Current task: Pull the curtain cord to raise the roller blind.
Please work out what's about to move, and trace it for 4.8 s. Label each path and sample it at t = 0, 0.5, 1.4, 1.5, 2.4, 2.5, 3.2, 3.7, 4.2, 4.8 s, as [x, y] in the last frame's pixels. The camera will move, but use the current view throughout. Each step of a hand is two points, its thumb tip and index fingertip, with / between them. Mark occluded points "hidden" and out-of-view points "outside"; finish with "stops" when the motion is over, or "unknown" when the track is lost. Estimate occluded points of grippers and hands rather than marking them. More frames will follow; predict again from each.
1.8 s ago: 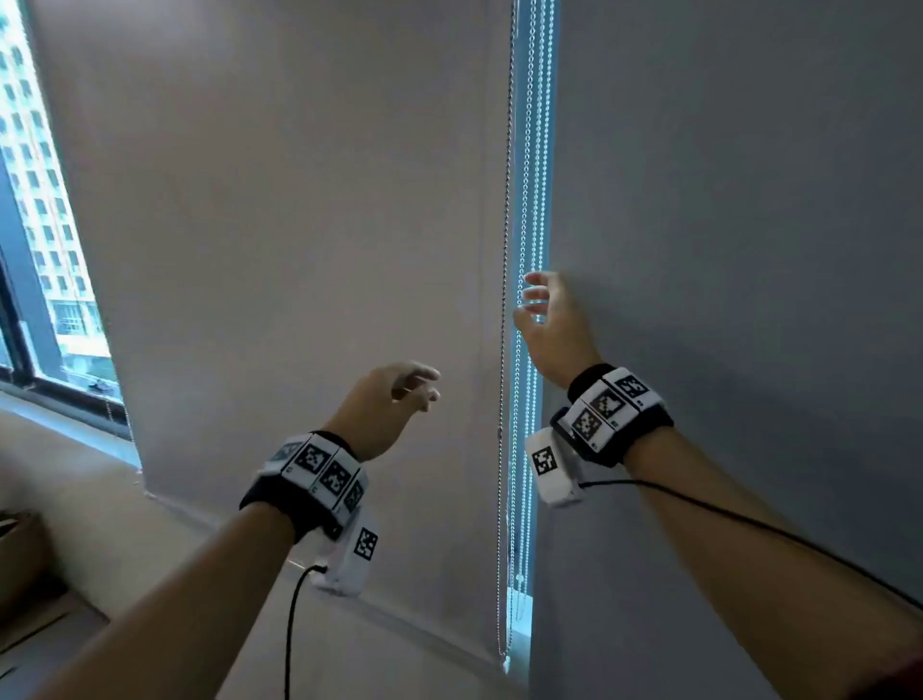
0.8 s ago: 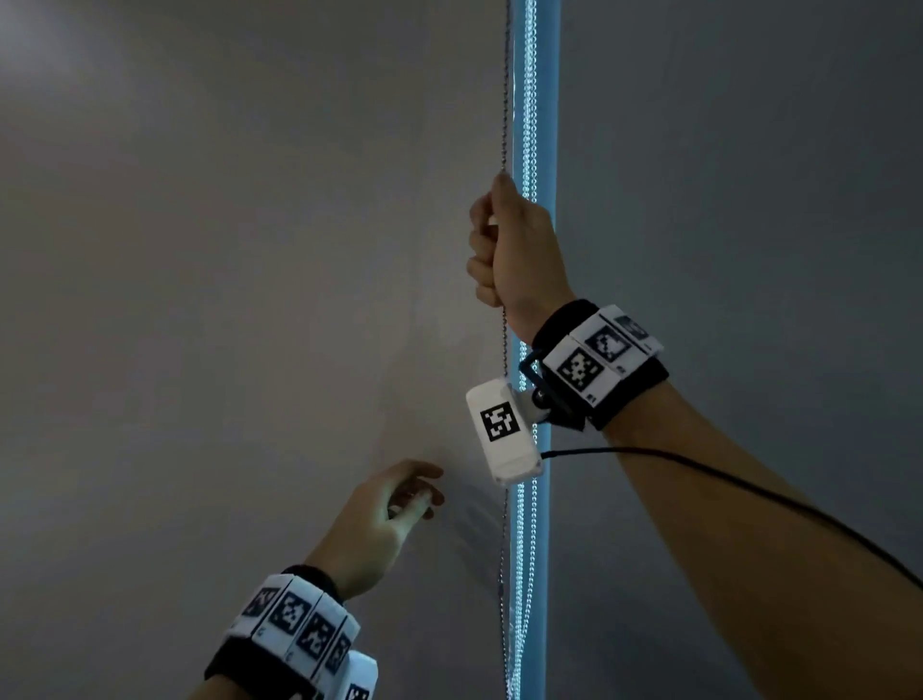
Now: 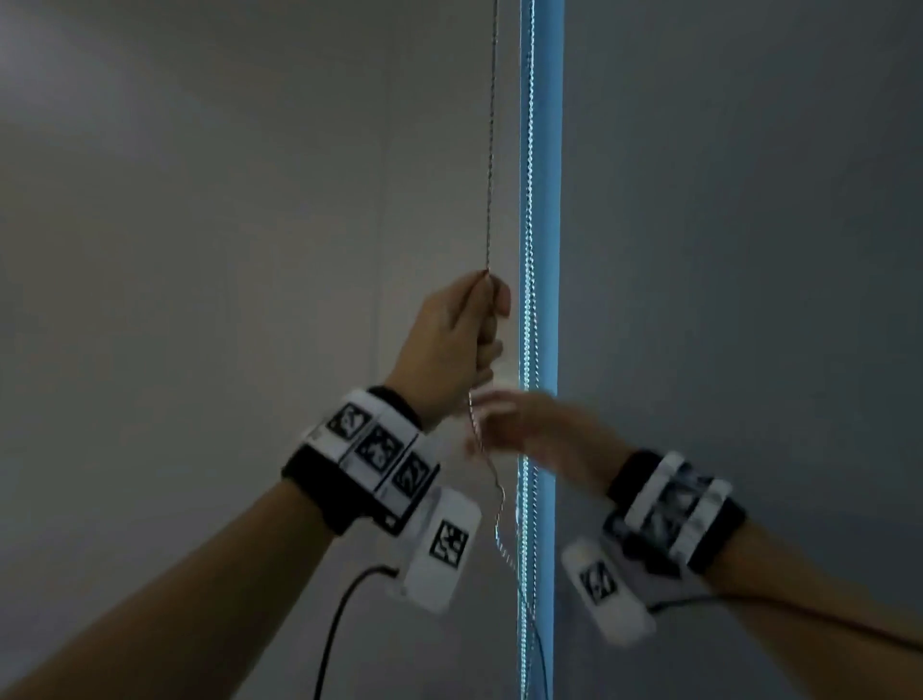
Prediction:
beaded curtain cord: [480, 346] [495, 377] [500, 277] [506, 245] [533, 45] [539, 43] outside outside outside outside
gray roller blind: [260, 303] [273, 266] outside outside outside outside hidden hidden hidden hidden
left hand: [488, 283]/[505, 317] [459, 323]/[510, 346] [513, 139]/[555, 168] [509, 220]/[538, 253] outside outside outside outside [554, 64]/[587, 102] outside
right hand: [491, 429]/[459, 420] [481, 393]/[500, 454] [480, 469]/[486, 520] [531, 412]/[471, 395] [591, 217]/[518, 222] [613, 30]/[547, 48] outside outside outside [526, 25]/[493, 120]

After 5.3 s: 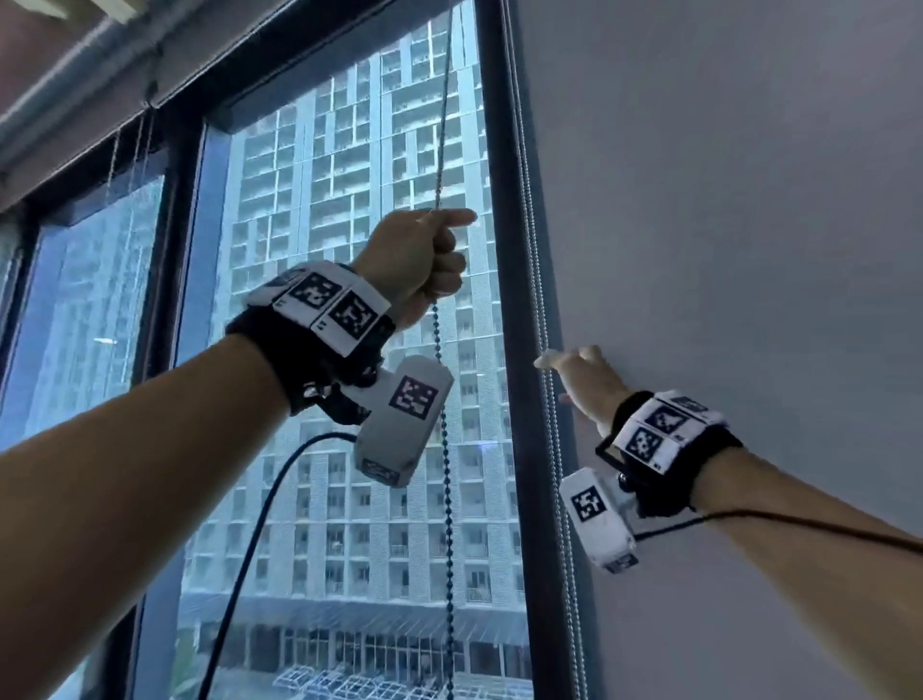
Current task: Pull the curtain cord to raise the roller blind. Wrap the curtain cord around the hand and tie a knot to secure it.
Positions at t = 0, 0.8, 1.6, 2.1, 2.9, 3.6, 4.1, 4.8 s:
beaded curtain cord: [437, 325] [457, 417] [450, 643] [451, 550] [410, 532] [411, 487] [399, 505] [412, 488]
left hand: [443, 222]/[473, 220] [468, 389]/[480, 430] [500, 510]/[510, 508] [466, 577]/[455, 616] [384, 412]/[475, 427] [376, 392]/[474, 446] [389, 415]/[451, 428] [364, 391]/[445, 401]
right hand: [535, 358]/[564, 357] [465, 362]/[447, 374] [420, 563]/[435, 578] [465, 505]/[464, 535] [431, 560]/[435, 592] [396, 488]/[412, 483] [406, 513]/[401, 542] [406, 471]/[419, 469]

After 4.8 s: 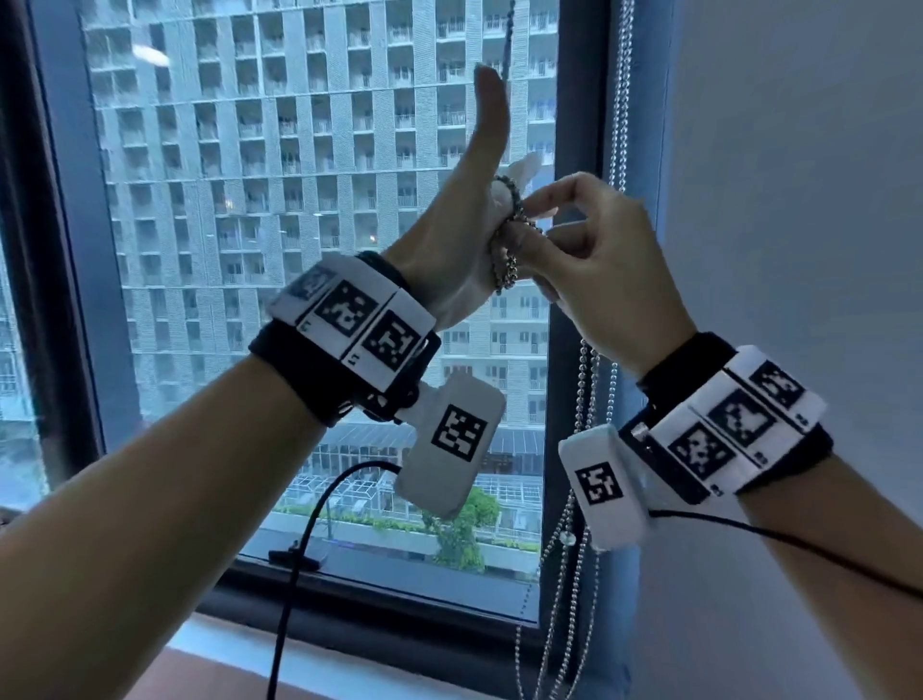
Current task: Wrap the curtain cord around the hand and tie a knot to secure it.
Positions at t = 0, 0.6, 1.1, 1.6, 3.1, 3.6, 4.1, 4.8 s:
beaded curtain cord: [509, 253] [537, 241] [539, 259] [532, 276] [507, 214] [507, 250] [497, 252] [505, 291]
left hand: [484, 70]/[541, 145] [555, 112]/[624, 190] [573, 120]/[593, 151] [525, 124]/[581, 155] [503, 175]/[550, 180] [491, 218]/[536, 209] [492, 236]/[541, 215] [516, 252]/[584, 229]
right hand: [507, 227]/[524, 226] [512, 233]/[529, 212] [532, 250]/[528, 283] [550, 279]/[533, 280] [705, 61]/[704, 64] [669, 115]/[667, 162] [798, 41]/[823, 131] [516, 289]/[486, 279]

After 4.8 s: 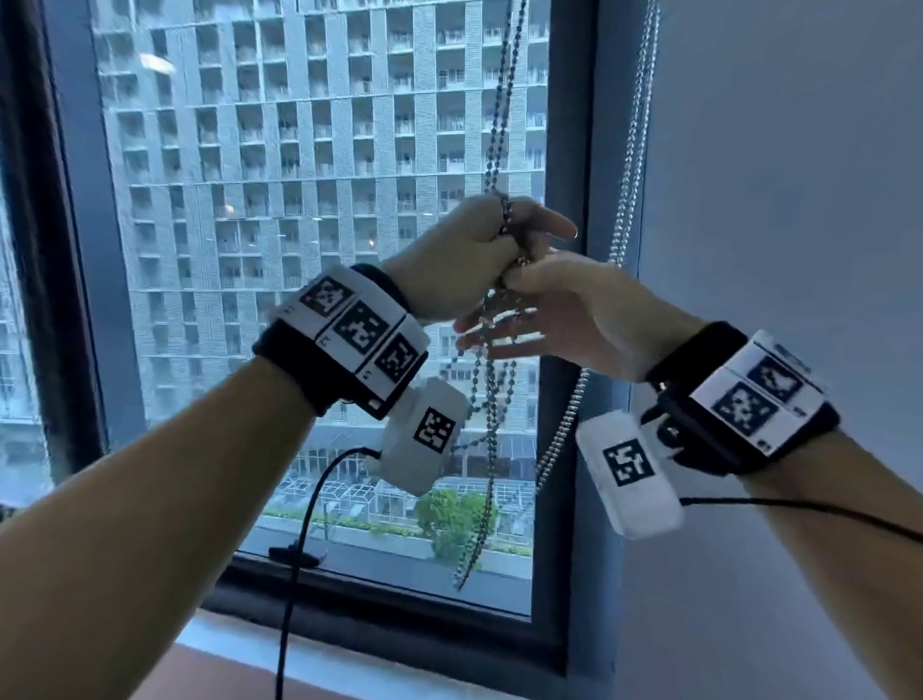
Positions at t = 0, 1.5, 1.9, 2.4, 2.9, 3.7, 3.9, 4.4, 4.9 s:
beaded curtain cord: [495, 296] [463, 248] [485, 257] [508, 335] [520, 383] [527, 439] [525, 438] [540, 441] [556, 434]
left hand: [505, 261]/[567, 240] [383, 177]/[389, 216] [440, 180]/[462, 212] [482, 290]/[494, 327] [502, 362]/[510, 368] [525, 413]/[530, 432] [519, 411]/[526, 436] [533, 418]/[543, 439] [552, 419]/[555, 434]
right hand: [504, 294]/[478, 284] [553, 213]/[560, 257] [558, 200]/[552, 241] [547, 331]/[572, 357] [537, 413]/[564, 449] [532, 458]/[560, 496] [532, 464]/[563, 499] [557, 454]/[545, 486] [575, 441]/[559, 469]

